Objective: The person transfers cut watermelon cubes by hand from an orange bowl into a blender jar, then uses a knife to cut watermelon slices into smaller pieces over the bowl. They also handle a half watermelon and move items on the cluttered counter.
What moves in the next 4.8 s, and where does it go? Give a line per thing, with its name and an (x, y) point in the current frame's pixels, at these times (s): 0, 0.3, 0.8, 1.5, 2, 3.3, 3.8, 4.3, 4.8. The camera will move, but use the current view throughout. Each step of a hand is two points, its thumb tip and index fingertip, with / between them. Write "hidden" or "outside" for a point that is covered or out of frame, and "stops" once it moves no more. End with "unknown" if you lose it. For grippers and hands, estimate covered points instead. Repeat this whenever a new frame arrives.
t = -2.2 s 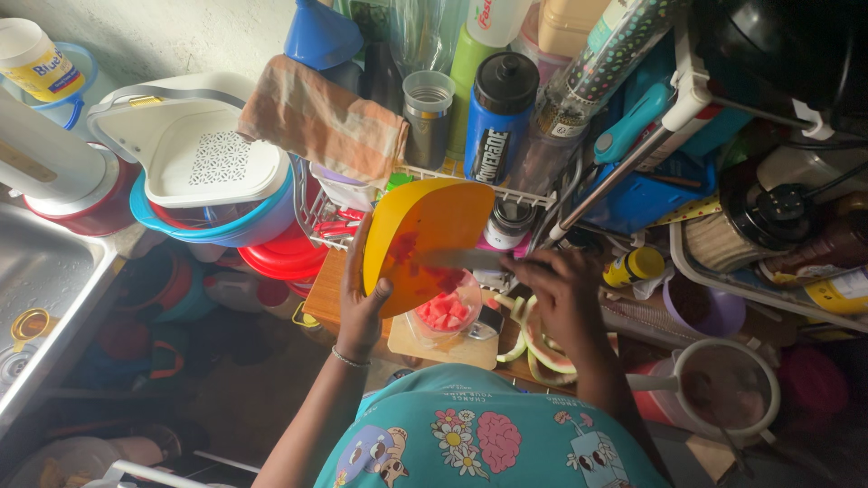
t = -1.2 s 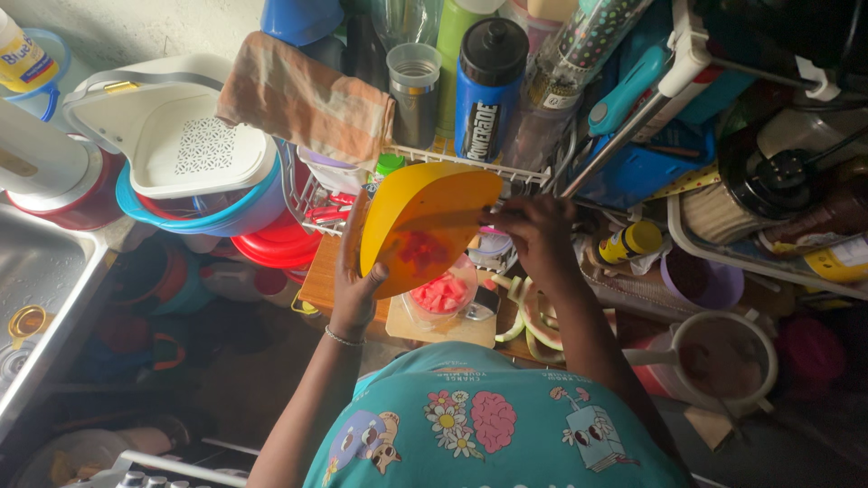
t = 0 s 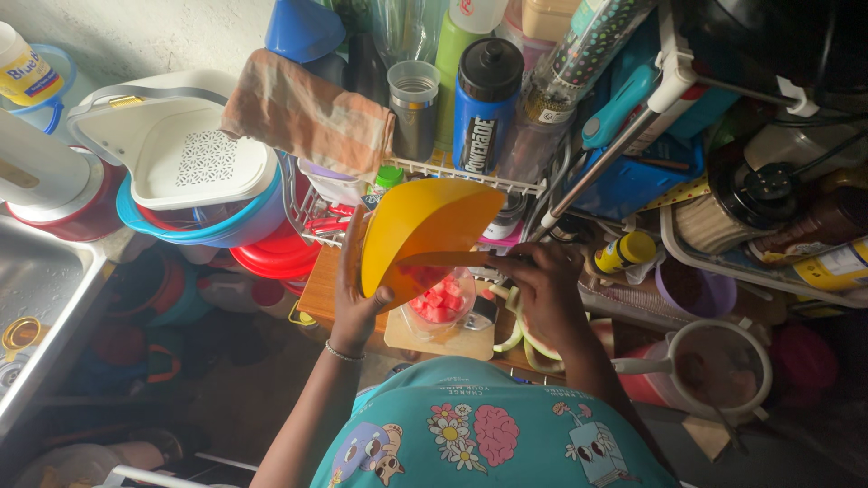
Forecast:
orange plastic bowl: (423, 236) (424, 235) (421, 233) (347, 275) (331, 301) stops
black-handled kitchen knife: (464, 259) (486, 263) (492, 279) (489, 274) (477, 280) (492, 317) (489, 301) (703, 329) (793, 356)
clear blender jar with watermelon cubes: (438, 301) (438, 301) (438, 301) (438, 301) (438, 301) (468, 331) (483, 329) (605, 332) (711, 334)
left hand: (391, 294)/(357, 213) (393, 296)/(359, 213) (389, 300)/(353, 215) (279, 322)/(311, 286) (298, 333)/(315, 320) (477, 346)/(425, 298) (476, 352)/(433, 297) (459, 317)/(462, 300) (508, 309)/(506, 290)
right hand: (516, 278)/(492, 262) (533, 278)/(513, 263) (544, 294)/(522, 278) (537, 305)/(529, 282) (526, 305)/(521, 286) (503, 335)/(520, 318) (501, 347)/(513, 316) (618, 363)/(657, 380) (675, 370)/(717, 398)

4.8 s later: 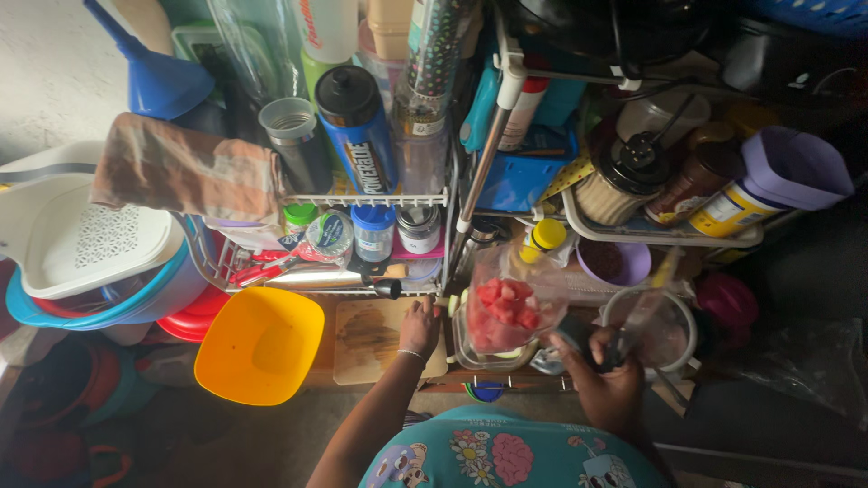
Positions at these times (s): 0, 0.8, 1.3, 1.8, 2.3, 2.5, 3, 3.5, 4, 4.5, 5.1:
orange plastic bowl: (259, 346) (259, 346) (251, 346) (39, 441) (74, 339) (168, 314) (216, 292) (234, 270) stops
black-handled kitchen knife: (643, 309) (499, 327) (445, 306) (291, 313) (279, 304) (304, 298) (351, 319) (345, 322) (536, 428) (732, 448) (755, 339)
clear blender jar with watermelon cubes: (509, 309) (417, 345) (365, 349) (234, 334) (242, 317) (288, 333) (290, 329) (293, 325) stops
left hand: (439, 320)/(433, 303) (382, 345)/(376, 319) (247, 385)/(235, 388) outside (11, 405)/(40, 392) (75, 361)/(108, 351) (80, 328)/(144, 317) (251, 379)/(267, 383) (454, 423)/(472, 412) (586, 428)/(603, 434) (645, 428)/(656, 428)
right hand: (559, 345)/(594, 362) (466, 362)/(492, 362) (413, 358)/(440, 354) (269, 343)/(294, 342) (258, 336)/(276, 332) (278, 337)/(297, 331) (319, 346)/(326, 348) (328, 360)/(349, 358) (483, 420)/(488, 453) (663, 430)/(663, 441) (730, 352)/(732, 353)

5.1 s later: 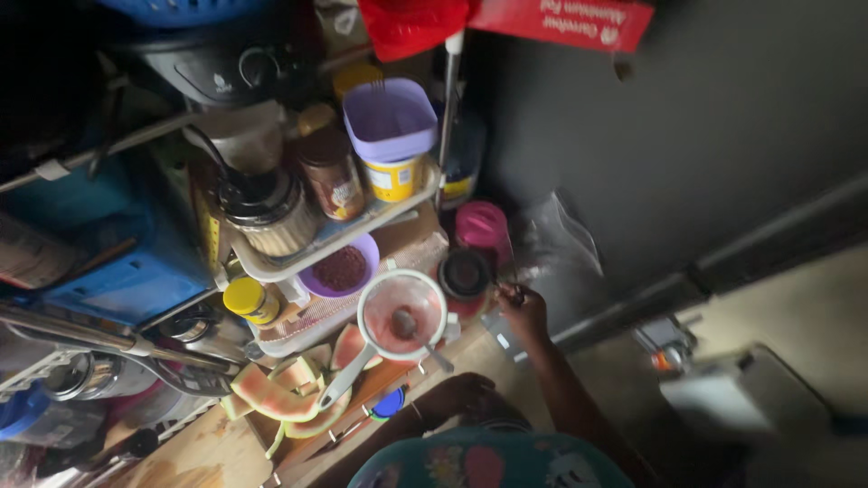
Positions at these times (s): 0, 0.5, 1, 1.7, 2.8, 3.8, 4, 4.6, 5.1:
black-handled kitchen knife: (510, 268) (497, 251) (528, 212) (515, 208) (512, 268) (560, 292) (531, 287) (474, 280) (484, 248)
round black blender lid: (465, 274) (461, 290) (482, 228) (477, 233) (489, 223) stops
half watermelon: (456, 309) (456, 309) (456, 309) (459, 306) (477, 308) (530, 373) (530, 382) (482, 440) outside
clear plastic cling wrap: hidden hidden (498, 300) hidden hidden (513, 326) (517, 332) (471, 284) (481, 299)
left hand: (469, 405)/(482, 395) (477, 356)/(475, 347) (480, 346)/(470, 340) (476, 339)/(468, 329) (491, 347)/(453, 331) (482, 373)/(506, 348) (485, 377)/(512, 355) (445, 460)/(457, 422) outside
right hand: (498, 292)/(502, 290) (489, 287)/(503, 291) (511, 229)/(514, 236) (500, 223)/(510, 228) (512, 297)/(508, 291) (557, 325)/(563, 326) (530, 326)/(518, 306) (472, 283)/(474, 256) (480, 277)/(474, 262)

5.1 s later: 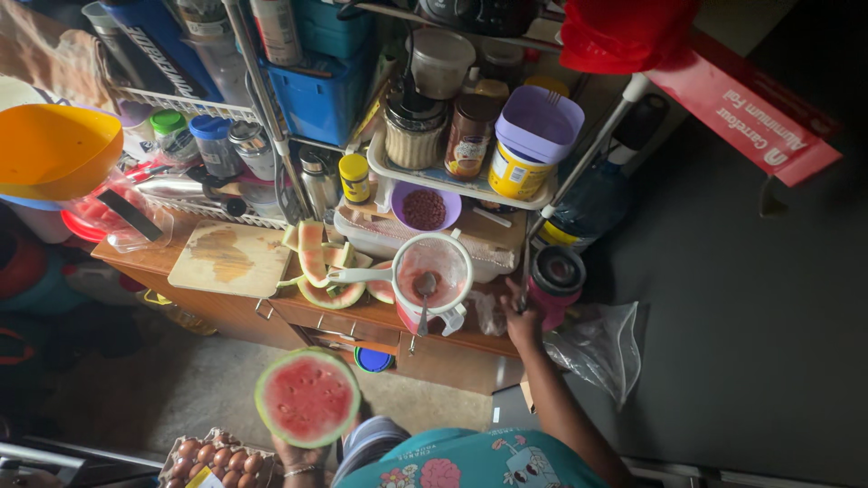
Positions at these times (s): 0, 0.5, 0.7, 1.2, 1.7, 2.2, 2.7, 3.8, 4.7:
black-handled kitchen knife: (525, 278) (499, 253) (311, 255) (210, 234) (226, 243) (182, 255) (171, 255) (177, 242) (196, 259)
half watermelon: (308, 397) (201, 310) (161, 286) (118, 266) (120, 254) (121, 242) (147, 248) (162, 242) (179, 259)
left hand: (270, 394)/(296, 365) (138, 328)/(175, 296) (91, 296)/(138, 269) (50, 263)/(110, 257) (118, 271)/(92, 243) (152, 267)/(90, 220) (179, 273)/(124, 234) (184, 278)/(156, 232) (194, 269)/(161, 237)
right hand: (503, 296)/(508, 281) (430, 305)/(439, 313) (284, 301)/(305, 302) (190, 272)/(208, 275) (215, 283)/(212, 281) (190, 286)/(213, 271) (184, 282)/(202, 262) (189, 273)/(203, 261) (213, 284)/(225, 287)

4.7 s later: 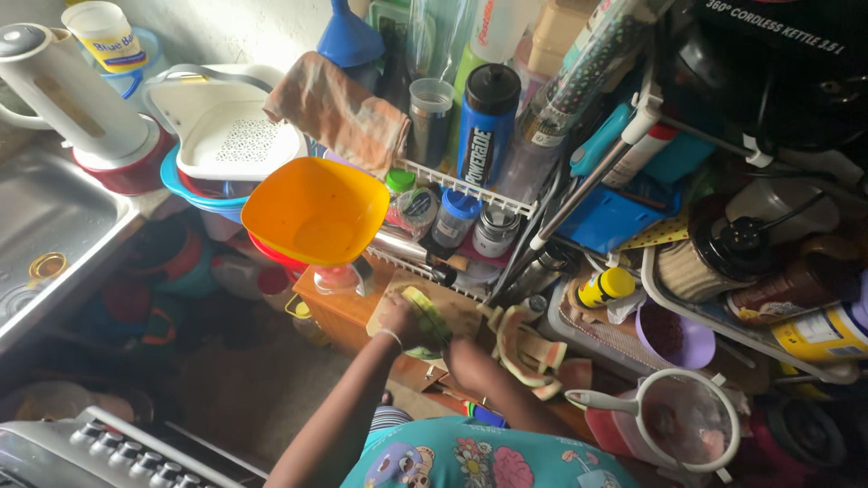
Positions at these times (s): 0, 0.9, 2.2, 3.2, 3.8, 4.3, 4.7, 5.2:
black-handled kitchen knife: (429, 320) (428, 323) (415, 319) (436, 338) (480, 303) (454, 268) (426, 329) (431, 313)
half watermelon: (420, 320) (416, 323) (403, 311) (398, 322) (397, 325) (390, 341) (357, 372) (360, 379)
round watermelon slice: hidden hidden hidden (433, 294) (436, 293) (430, 300) (426, 310) (427, 316)
left hand: (437, 336)/(402, 291) (430, 345)/(391, 292) (424, 337)/(372, 289) (398, 345)/(379, 295) (398, 352)/(373, 299) (374, 359)/(366, 321) (326, 396)/(341, 380) (324, 407)/(344, 390)
right hand: (445, 352)/(450, 354) (452, 366)/(455, 349) (434, 355)/(439, 356) (439, 349)/(448, 350) (467, 322)/(486, 297) (455, 312)/(466, 295) (443, 348)/(442, 332) (445, 336)/(457, 322)

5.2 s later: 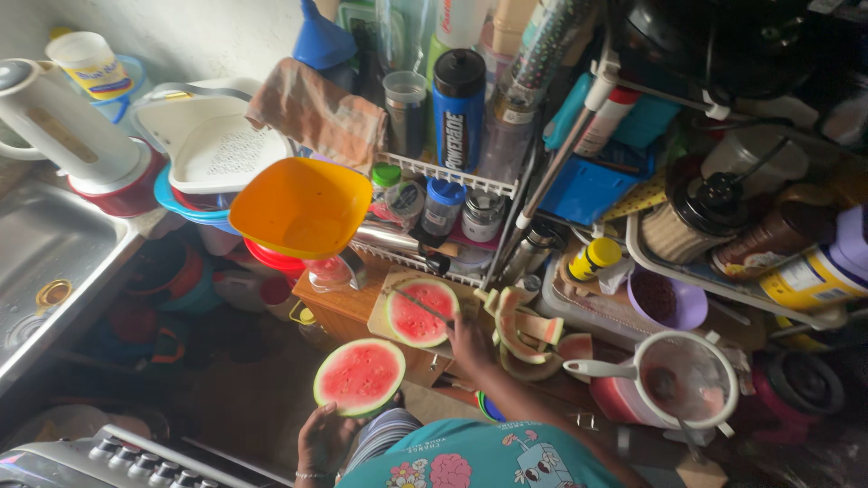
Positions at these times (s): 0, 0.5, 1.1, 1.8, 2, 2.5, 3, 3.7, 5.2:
black-handled kitchen knife: (427, 309) (436, 310) (446, 311) stops
half watermelon: (359, 377) (452, 346) outside outside outside outside (765, 445) (771, 442) (771, 442)
clear plastic cling wrap: hidden hidden hidden (761, 426) (761, 426) (769, 446) outside outside outside
left hand: (327, 408)/(347, 391) (402, 367)/(428, 339) (669, 482)/(703, 416) outside/(785, 479) (750, 464)/(764, 436) (761, 480)/(775, 466) outside (774, 475)/(790, 477) (763, 475)/(760, 483)
right hand: (443, 331)/(454, 316) (496, 347)/(487, 344) outside/(654, 480) outside outside outside (783, 469)/(751, 450) (810, 487)/(759, 470) outside

